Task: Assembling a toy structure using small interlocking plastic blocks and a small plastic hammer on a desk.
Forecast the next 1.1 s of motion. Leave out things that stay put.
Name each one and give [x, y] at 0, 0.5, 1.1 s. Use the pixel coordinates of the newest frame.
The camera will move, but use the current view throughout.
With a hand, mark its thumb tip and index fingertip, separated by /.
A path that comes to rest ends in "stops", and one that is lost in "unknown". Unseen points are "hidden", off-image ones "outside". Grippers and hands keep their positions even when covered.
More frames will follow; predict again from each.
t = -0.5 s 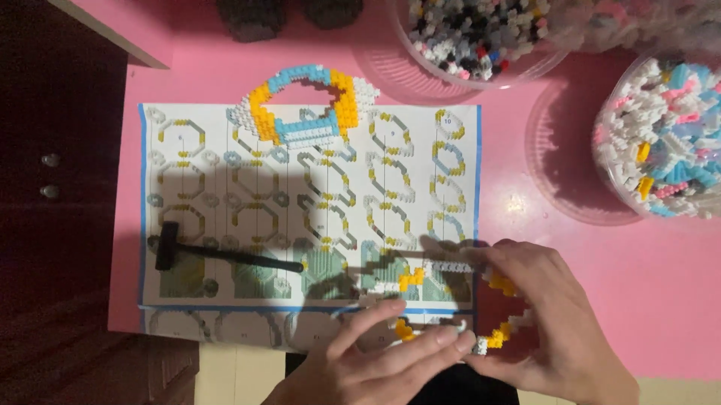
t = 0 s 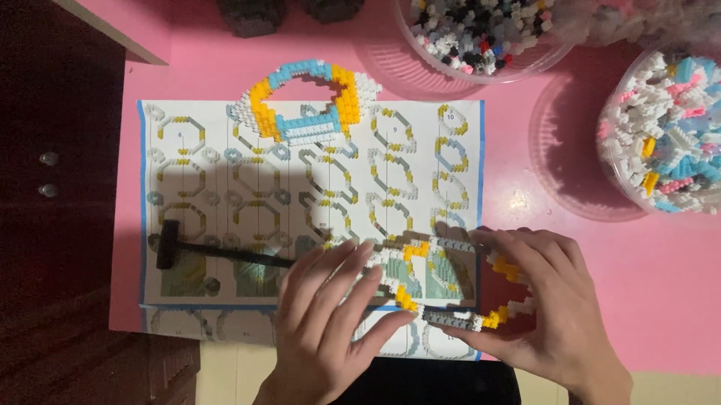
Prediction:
white, yellow and gray block ring: [448, 283] [442, 282] [437, 295]
left hand: [417, 312]/[378, 269] [390, 303]/[402, 286] [405, 316]/[424, 317]
right hand: [449, 333]/[488, 233] [443, 335]/[491, 226] [460, 348]/[473, 335]

